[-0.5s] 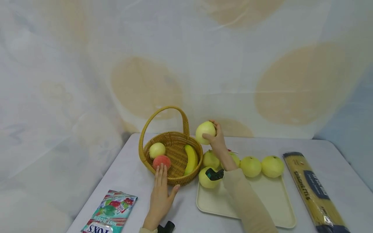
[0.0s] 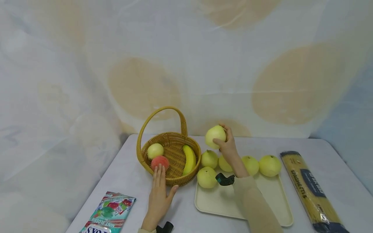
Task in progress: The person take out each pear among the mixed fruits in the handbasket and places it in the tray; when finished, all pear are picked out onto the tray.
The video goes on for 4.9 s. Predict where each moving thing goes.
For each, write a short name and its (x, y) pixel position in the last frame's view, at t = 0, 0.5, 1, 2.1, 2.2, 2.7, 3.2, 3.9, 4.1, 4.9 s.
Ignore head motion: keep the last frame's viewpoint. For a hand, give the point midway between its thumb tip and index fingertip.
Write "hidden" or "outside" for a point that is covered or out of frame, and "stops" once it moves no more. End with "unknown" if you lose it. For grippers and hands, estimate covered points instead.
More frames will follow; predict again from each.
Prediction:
yellow pear: (216, 137) (230, 142) (240, 152) (231, 175) (230, 176) (227, 180) (227, 180) (227, 180) (227, 180) hidden
right hand: (218, 132) (231, 136) (241, 147) (229, 172) (228, 174) (225, 172) (230, 167) (213, 156) (207, 149) (184, 138)

